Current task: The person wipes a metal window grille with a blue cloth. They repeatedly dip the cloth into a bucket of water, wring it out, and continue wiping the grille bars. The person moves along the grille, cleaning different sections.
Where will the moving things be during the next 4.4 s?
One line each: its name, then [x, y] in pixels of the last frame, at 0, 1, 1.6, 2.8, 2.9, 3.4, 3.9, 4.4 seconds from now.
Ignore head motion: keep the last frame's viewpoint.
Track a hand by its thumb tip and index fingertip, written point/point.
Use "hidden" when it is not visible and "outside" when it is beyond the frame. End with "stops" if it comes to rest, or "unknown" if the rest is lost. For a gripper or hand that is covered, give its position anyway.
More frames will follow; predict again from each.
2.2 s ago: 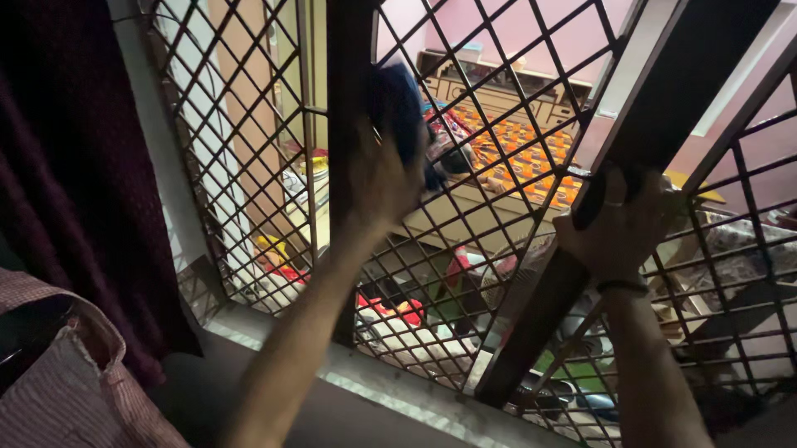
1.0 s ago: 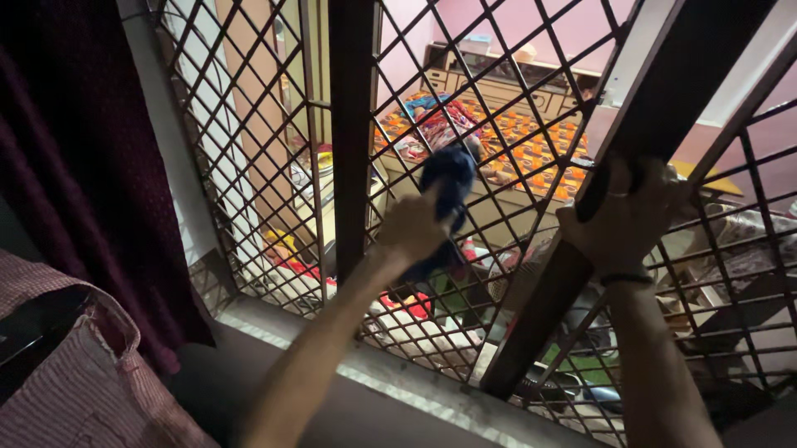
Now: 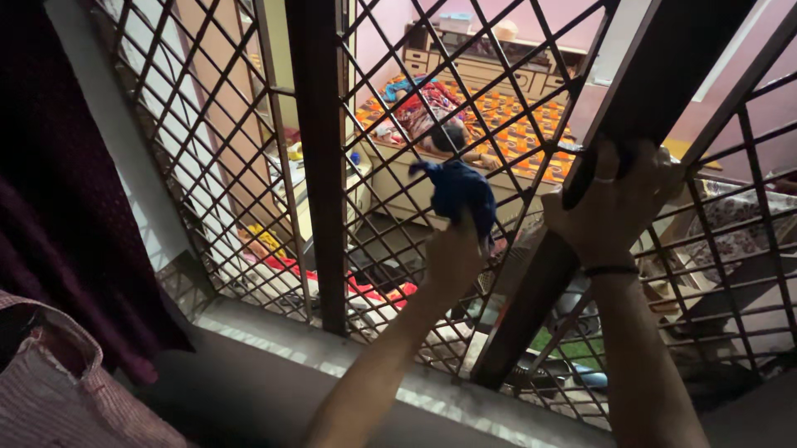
blue cloth: [462, 194] [344, 6] [442, 179] [481, 198] [480, 225] [476, 288] [361, 61] [398, 110]
left hand: [486, 236]/[462, 200] [410, 23]/outside [471, 199]/[464, 185] [501, 216]/[479, 187] [502, 242]/[482, 213] [475, 292]/[481, 281] [373, 50]/[351, 29] [412, 126]/[401, 106]
right hand: [561, 189]/[603, 145] [559, 184]/[601, 140] [556, 181]/[600, 133] [558, 180]/[611, 130] [560, 181]/[611, 129] [554, 184]/[603, 137] [554, 187]/[597, 137] [559, 181]/[604, 137]

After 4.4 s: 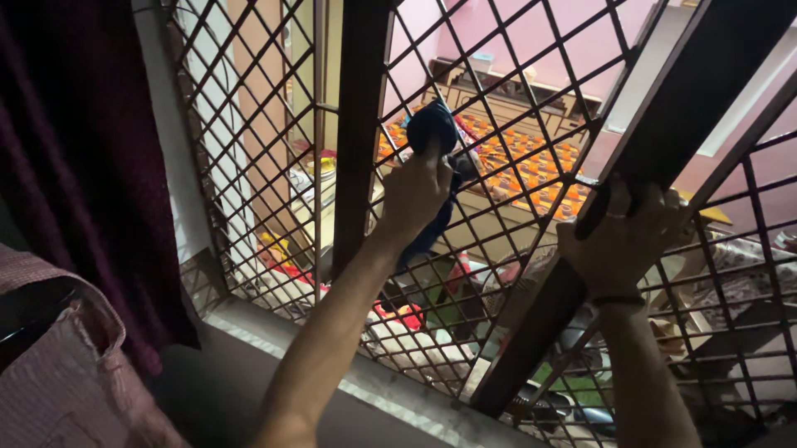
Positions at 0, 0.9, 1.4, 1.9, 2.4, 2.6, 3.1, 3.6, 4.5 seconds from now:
blue cloth: [433, 143] [390, 89] [432, 145] [490, 264] [399, 85] [392, 61] [441, 158] [471, 337] [435, 357]
left hand: [444, 158]/[436, 140] [416, 79]/[395, 64] [448, 161]/[434, 142] [499, 283]/[489, 255] [416, 80]/[381, 61] [426, 74]/[390, 20] [482, 216]/[466, 178] [497, 318]/[483, 282] [408, 328]/[413, 311]
right hand: [572, 220]/[615, 186] [575, 225]/[617, 188] [573, 225]/[618, 191] [571, 222]/[616, 189] [574, 226]/[619, 188] [571, 230]/[615, 193] [576, 227]/[620, 191] [570, 240]/[613, 192] [470, 341]/[465, 341]

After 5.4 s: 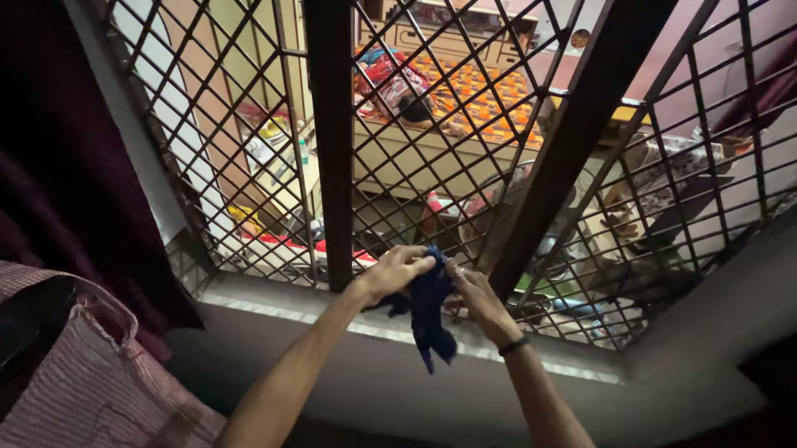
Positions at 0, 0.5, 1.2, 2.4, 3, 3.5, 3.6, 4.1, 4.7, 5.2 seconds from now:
blue cloth: [427, 299] [420, 288] [397, 269] [431, 281] [470, 198] outside [415, 10] [460, 115] [501, 143] outside
left hand: [430, 261]/[436, 265] [382, 244]/[380, 248] [374, 197]/[376, 202] [403, 246]/[401, 227] [347, 125]/[306, 79] [338, 81]/[289, 44] [338, 83]/[288, 42] [337, 91]/[290, 47] [334, 86]/[284, 42] [327, 84]/[275, 45]
right hand: [451, 262]/[435, 283] [460, 255]/[462, 258] [459, 302]/[465, 294] [481, 269]/[428, 246] [497, 192]/[488, 165] [383, 20]/outside [392, 32]/[388, 16] [447, 151]/[437, 126] [476, 153]/[519, 108] [357, 13]/outside

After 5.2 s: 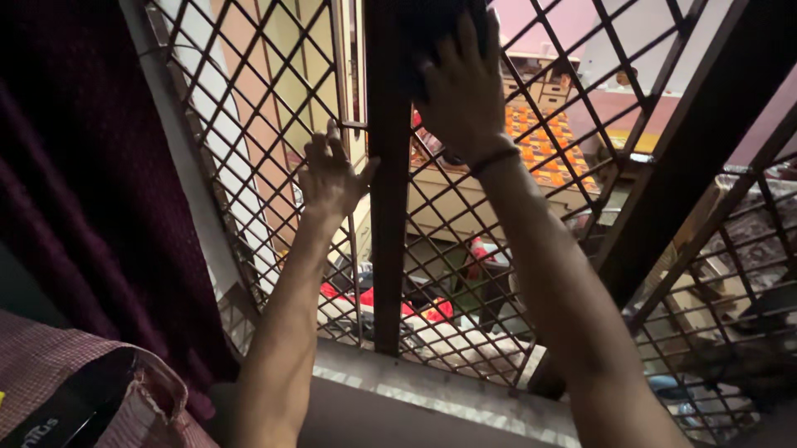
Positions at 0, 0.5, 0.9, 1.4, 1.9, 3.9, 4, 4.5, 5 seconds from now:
blue cloth: [438, 37] [491, 127] [539, 212] [560, 199] [442, 31] hidden [410, 67] [463, 91] [515, 172]
left hand: [379, 157]/[329, 124] [371, 159]/[324, 125] [370, 163]/[322, 128] [371, 161]/[321, 124] [369, 159]/[320, 121] [372, 171]/[323, 132] [372, 177]/[323, 139] [373, 167]/[324, 129] [372, 171]/[325, 135]
right hand: [409, 93]/[415, 52] [466, 162]/[470, 142] [518, 243]/[514, 219] [530, 231]/[540, 179] [404, 77]/[404, 22] unknown

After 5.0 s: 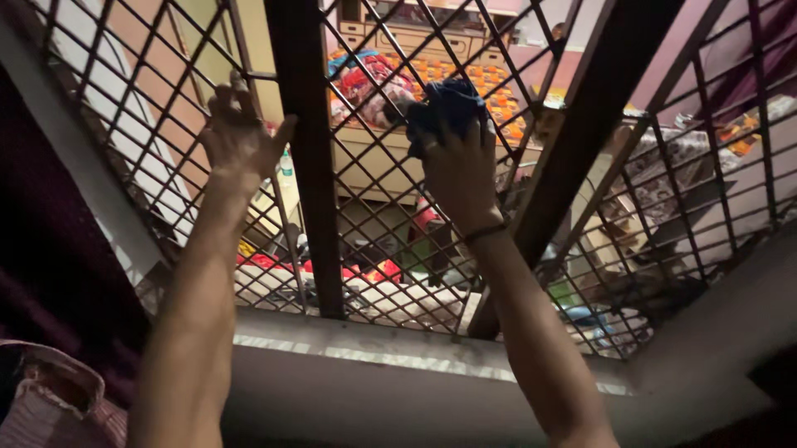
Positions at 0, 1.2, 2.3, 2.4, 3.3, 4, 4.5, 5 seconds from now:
blue cloth: [445, 112] outside [490, 98] [489, 104] outside [479, 94] [513, 166] [405, 47]
left hand: [294, 121]/[231, 80] [286, 111]/[214, 60] [288, 123]/[220, 74] [289, 122]/[219, 70] [288, 118]/[216, 64] [291, 127]/[224, 74] [289, 127]/[222, 74] [295, 134]/[228, 80]
right hand: [430, 151]/[415, 126] [384, 6]/outside [451, 136]/[461, 94] [453, 143]/[462, 102] outside [459, 132]/[445, 97] [483, 202]/[488, 146] [370, 74]/outside

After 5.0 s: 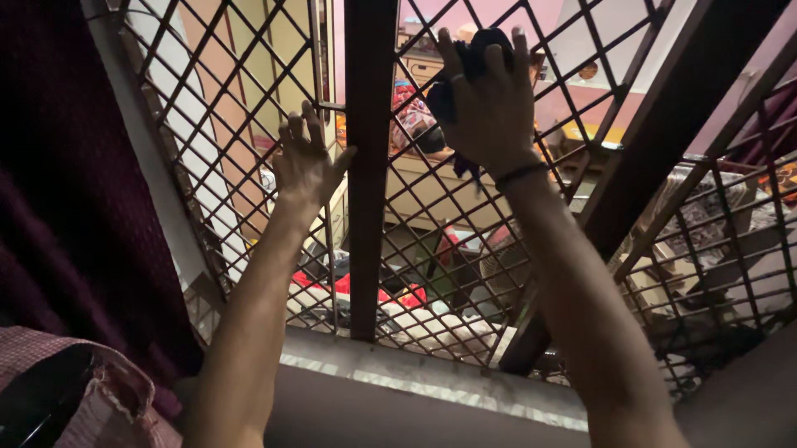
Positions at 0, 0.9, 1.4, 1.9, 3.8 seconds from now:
blue cloth: [473, 75] [548, 227] [488, 150] [419, 62] outside
right hand: [438, 97]/[444, 30] [540, 255]/[523, 214] unknown

